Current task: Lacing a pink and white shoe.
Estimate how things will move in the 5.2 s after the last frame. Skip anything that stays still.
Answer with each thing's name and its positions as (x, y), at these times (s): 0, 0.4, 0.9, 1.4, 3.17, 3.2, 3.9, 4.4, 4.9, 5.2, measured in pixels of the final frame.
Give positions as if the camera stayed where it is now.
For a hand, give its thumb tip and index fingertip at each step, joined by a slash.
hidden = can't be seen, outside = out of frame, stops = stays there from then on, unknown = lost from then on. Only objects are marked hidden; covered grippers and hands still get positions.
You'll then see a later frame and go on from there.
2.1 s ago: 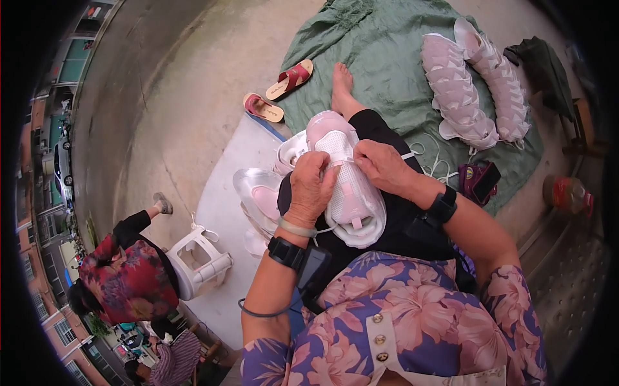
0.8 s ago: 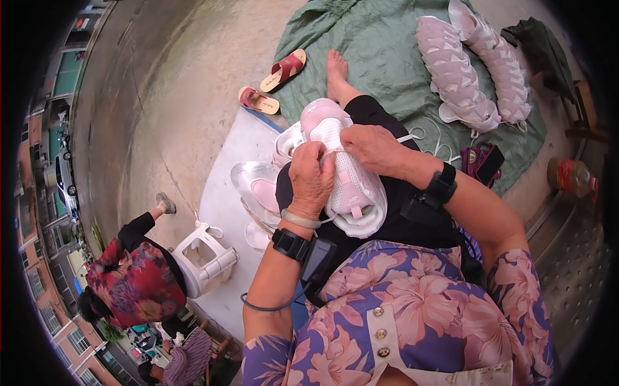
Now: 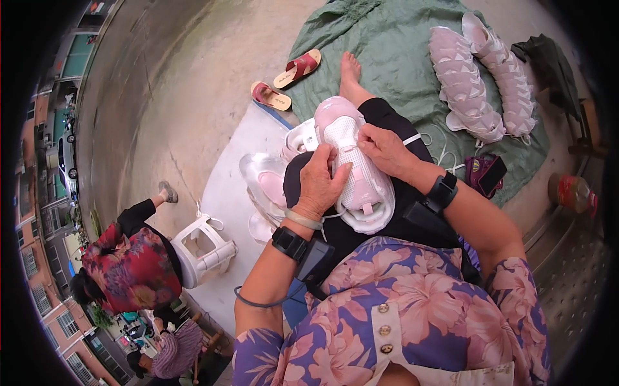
white shoelace: (348, 149) (347, 148) (347, 153) (349, 150) (348, 159) (347, 163) (274, 287) (291, 213) (360, 312) (326, 382)
left hand: (349, 167)/(335, 157) (349, 165)/(335, 155) (345, 160)/(337, 150) (343, 153)/(340, 148) (133, 205)/(137, 201) (128, 209)/(132, 205) (53, 252)/(51, 245) (57, 257)/(57, 251) unknown
right hand: (362, 143)/(362, 142) (359, 148)/(360, 145) (355, 148)/(358, 146) (356, 148)/(359, 146) (537, 149)/(538, 146) (545, 147)/(547, 145) unknown

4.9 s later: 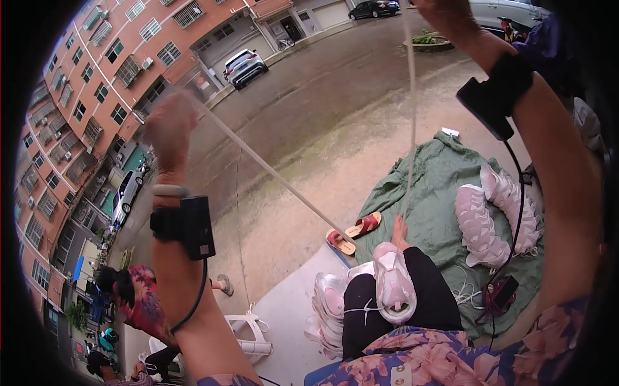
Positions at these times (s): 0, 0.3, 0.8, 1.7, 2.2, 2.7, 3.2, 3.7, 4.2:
left hand: (186, 99)/(189, 95) (255, 26)/(256, 25) (248, 108)/(246, 115) (376, 274)/(377, 276) (376, 279)/(374, 282) (377, 275)/(372, 278) (380, 274)/(375, 273) (383, 281)/(379, 274) (376, 281)/(378, 272)
right hand: outside (292, 6)/(289, 5) (402, 38)/(405, 40) (401, 266)/(401, 267) (398, 268)/(400, 266) (399, 272)/(402, 272) (402, 272)/(405, 272) (387, 278)/(386, 273) (383, 279)/(387, 276)

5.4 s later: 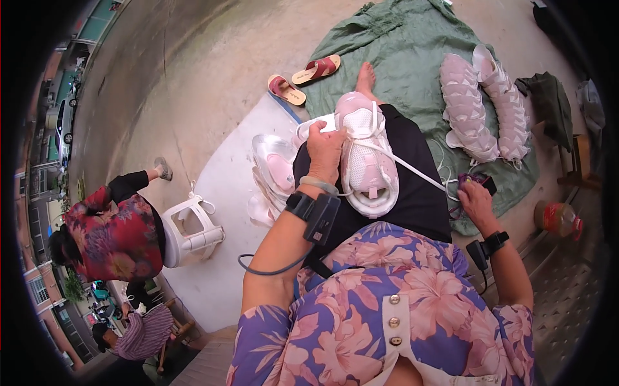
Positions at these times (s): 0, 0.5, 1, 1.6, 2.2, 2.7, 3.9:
white shoelace: (368, 144) (362, 141) (358, 141) (362, 139) (364, 146) (362, 139) (379, 133)
left hand: (345, 131)/(330, 123) (346, 139)/(337, 122) (330, 132)/(327, 128) (338, 118)/(340, 121) (341, 118)/(351, 125) (334, 126)/(339, 131) (375, 147)/(356, 110)
right hand: (460, 195)/(464, 189) (394, 169)/(395, 150) (389, 160)/(393, 157) (389, 170)/(390, 166) (441, 223)/(439, 210) (388, 154)/(392, 168) (393, 155)/(390, 128)

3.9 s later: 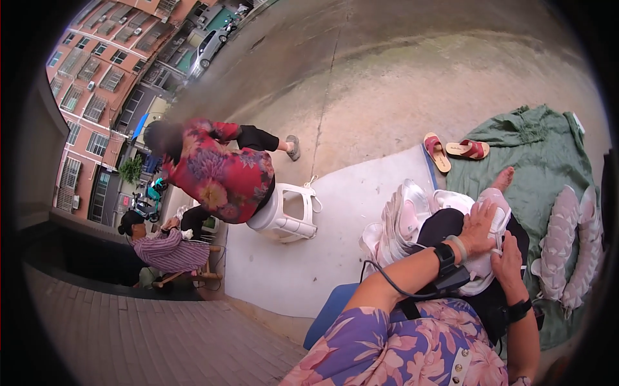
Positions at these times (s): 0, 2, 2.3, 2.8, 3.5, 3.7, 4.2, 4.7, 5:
white shoelace: (497, 232) (492, 220) (487, 231) (476, 231) (485, 233) (488, 233) (482, 234) (481, 236) (490, 237)
left hand: (489, 241)/(491, 204) (495, 241)/(494, 239) (469, 237)/(468, 238) (324, 229)/(319, 234) (471, 241)/(472, 230) (478, 241)/(474, 235) (429, 238)/(433, 240) (384, 240)/(386, 237) (381, 201)/(383, 201)
right hand: (498, 254)/(507, 232) (495, 245)/(503, 228) (491, 244)/(503, 223) (498, 247)/(506, 232) (499, 236)/(500, 236) (512, 224)/(508, 226) (498, 231)/(498, 229) (500, 262)/(503, 263) (528, 268)/(529, 266)

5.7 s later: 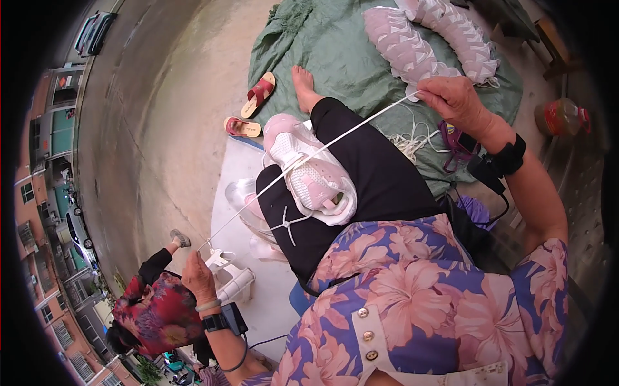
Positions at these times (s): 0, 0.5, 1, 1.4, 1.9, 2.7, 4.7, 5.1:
left hand: (198, 254)/(197, 252) (197, 282)/(197, 280) (174, 324)/(179, 325) (280, 228)/(282, 233) (276, 171)/(281, 175) (287, 183)/(289, 185) (306, 182)/(288, 171) (298, 182)/(289, 170)
right hand: (421, 95)/(423, 89) (481, 104)/(478, 97) (508, 91)/(507, 92) (366, 167)/(369, 174) (315, 141)/(315, 141) (318, 148)/(322, 148) (307, 172)/(305, 168) (303, 175)/(303, 169)

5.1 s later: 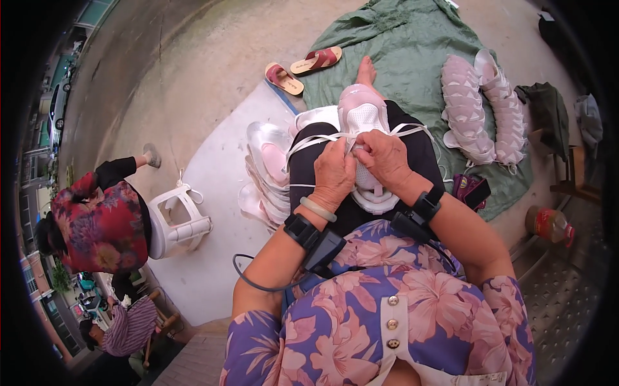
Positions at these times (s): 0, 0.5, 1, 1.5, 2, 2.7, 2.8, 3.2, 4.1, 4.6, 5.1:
white shoelace: (356, 136) (366, 140) (367, 142) (371, 140) (369, 140) (369, 141) (371, 142) (370, 141) (389, 140) (375, 140) (357, 143)
left hand: (349, 155)/(346, 139) (352, 154)/(353, 139) (339, 136)/(326, 128) (333, 122)/(335, 116) (337, 126)/(340, 131) (324, 112)/(324, 116) (305, 88)/(305, 88) (311, 97)/(307, 103) (376, 149)/(374, 142) (344, 165)/(344, 164) (240, 206)/(235, 203)
right hand: (358, 152)/(361, 146) (387, 160)/(388, 159) (469, 199)/(473, 195) (397, 167)/(396, 153) (443, 173)/(443, 173) (437, 177)/(436, 177) (437, 178)/(437, 175) (422, 176)/(428, 161) (389, 160)/(387, 141) (394, 159)/(396, 129) (385, 149)/(396, 127)

